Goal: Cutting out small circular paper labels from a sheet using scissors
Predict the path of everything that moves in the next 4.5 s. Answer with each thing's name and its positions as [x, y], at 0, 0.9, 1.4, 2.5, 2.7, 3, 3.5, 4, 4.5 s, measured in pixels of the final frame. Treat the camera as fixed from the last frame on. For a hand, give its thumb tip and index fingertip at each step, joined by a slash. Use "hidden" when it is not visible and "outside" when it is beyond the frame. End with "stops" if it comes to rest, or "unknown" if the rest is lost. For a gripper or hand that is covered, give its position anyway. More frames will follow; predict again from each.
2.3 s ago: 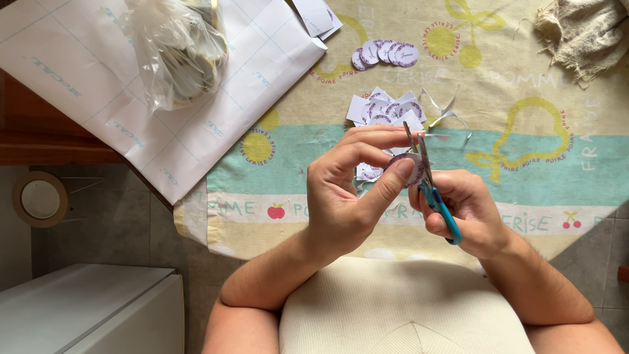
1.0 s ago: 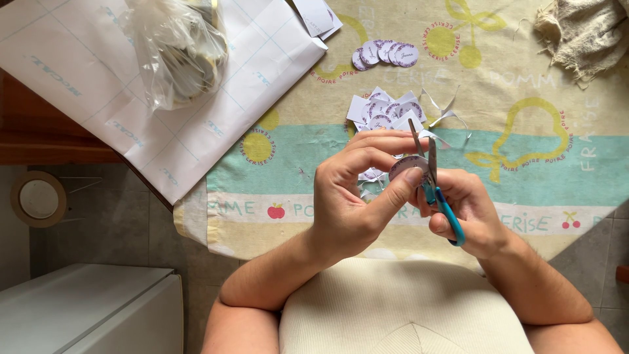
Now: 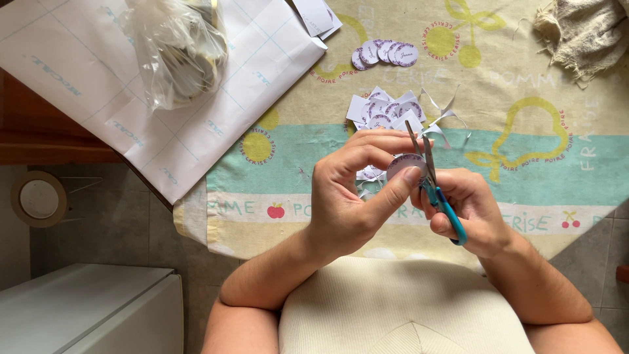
blue-handled scissors: [431, 187] [431, 186] [430, 184] [621, 112] [628, 116] outside [586, 169] [525, 54] [486, 71]
round purple-printed paper label: [406, 170] [403, 167] [401, 165] [410, 51] stops
left hand: [416, 172]/[406, 181] [415, 168]/[406, 177] [415, 167]/[403, 179] [409, 70]/[414, 36] [422, 50]/[413, 17] [390, 87]/[381, 77] [377, 137]/[383, 112] [383, 146]/[372, 110] [384, 127]/[376, 117]
right hand: [437, 221]/[435, 216] [436, 221]/[441, 215] [433, 221]/[442, 216] [611, 156]/[543, 182] [618, 160]/[551, 185] outside outside [514, 79]/[472, 111] [462, 97]/[441, 118]

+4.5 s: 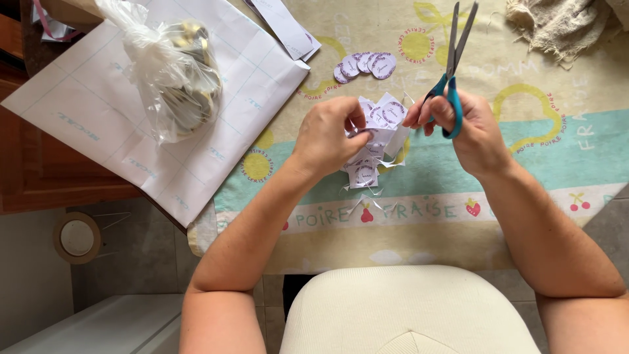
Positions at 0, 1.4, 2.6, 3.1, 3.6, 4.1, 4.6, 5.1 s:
blue-handled scissors: [450, 75] [413, 168] [412, 176] [411, 177] [414, 178] stops
rectangular paper piece with purple label: [359, 133] [395, 140] [386, 149] [385, 152] [388, 154] stops
left hand: [370, 136]/[360, 128] [396, 153]/[392, 168] [389, 164]/[381, 184] [386, 167]/[375, 185] [389, 171]/[378, 190] [390, 175]/[384, 181] [391, 169]/[389, 181] [391, 172]/[386, 186]
right hand: [432, 100]/[419, 121] [411, 202]/[391, 195] [410, 211]/[404, 210] [410, 214]/[407, 214] [414, 217]/[411, 212] [417, 217]/[411, 215] [419, 215]/[416, 204] [419, 219]/[415, 213]

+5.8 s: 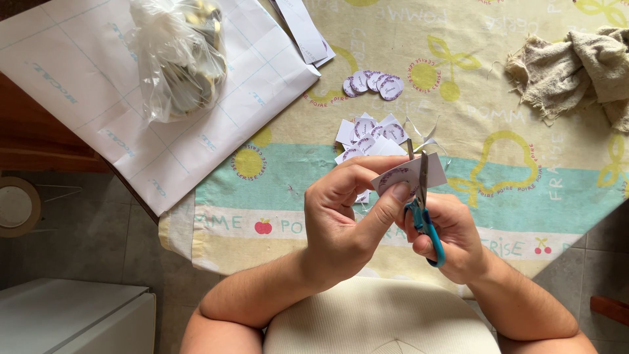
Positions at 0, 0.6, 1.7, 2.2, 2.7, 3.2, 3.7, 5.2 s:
blue-handled scissors: [420, 201] [410, 188] stops
rectangular paper piece with purple label: [405, 177] [396, 166] [393, 168] [392, 167] [398, 171] [396, 171] [394, 171] [386, 168]
left hand: [402, 190]/[396, 201] [394, 174]/[372, 193] [393, 174]/[370, 197] [392, 173]/[367, 196] [400, 178]/[387, 200] [398, 177]/[382, 197] [395, 176]/[390, 190] [386, 168]/[383, 182]
right hand: [421, 244]/[420, 241] [414, 220]/[402, 233] [418, 223]/[421, 239] [419, 225]/[424, 238] [423, 226]/[411, 231] [419, 225]/[422, 235] stops

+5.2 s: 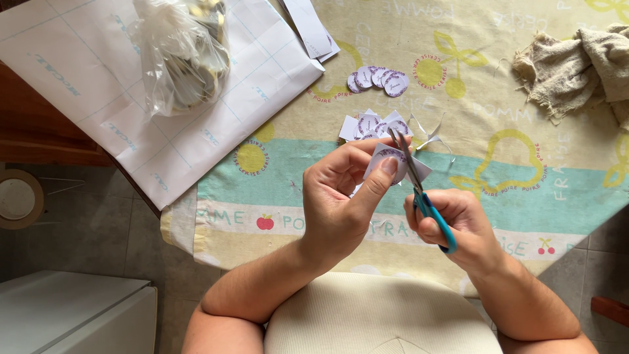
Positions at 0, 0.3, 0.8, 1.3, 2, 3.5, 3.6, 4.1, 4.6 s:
rectangular paper piece with purple label: [391, 164] [400, 169] [400, 169] [399, 167] [401, 170] [403, 174] [402, 173] stops
left hand: [391, 164]/[388, 178] [400, 170]/[398, 186] [401, 171]/[397, 185] [397, 168]/[395, 184] [400, 170]/[396, 186] [404, 177]/[397, 196] [405, 177]/[396, 194] [403, 176]/[393, 194] [403, 177]/[388, 196]

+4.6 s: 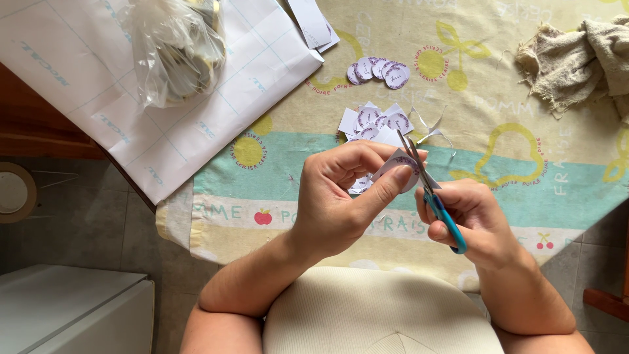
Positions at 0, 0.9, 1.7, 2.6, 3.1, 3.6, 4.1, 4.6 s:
blue-handled scissors: [428, 185] [419, 192] [418, 192] [416, 193] [419, 193] [422, 190] [425, 191] [427, 192]
left hand: [407, 172]/[390, 191] [408, 171]/[408, 185] [405, 169]/[407, 190] [402, 166]/[403, 182] [405, 170]/[402, 187] [406, 168]/[404, 187] [411, 174]/[404, 192] [415, 175]/[403, 199]
right hand: [433, 229]/[439, 229] [412, 225]/[416, 219] [412, 224]/[396, 214] [411, 226]/[410, 223] [418, 229]/[415, 229] [424, 227]/[419, 227] [428, 229]/[424, 226] [431, 230]/[431, 228]

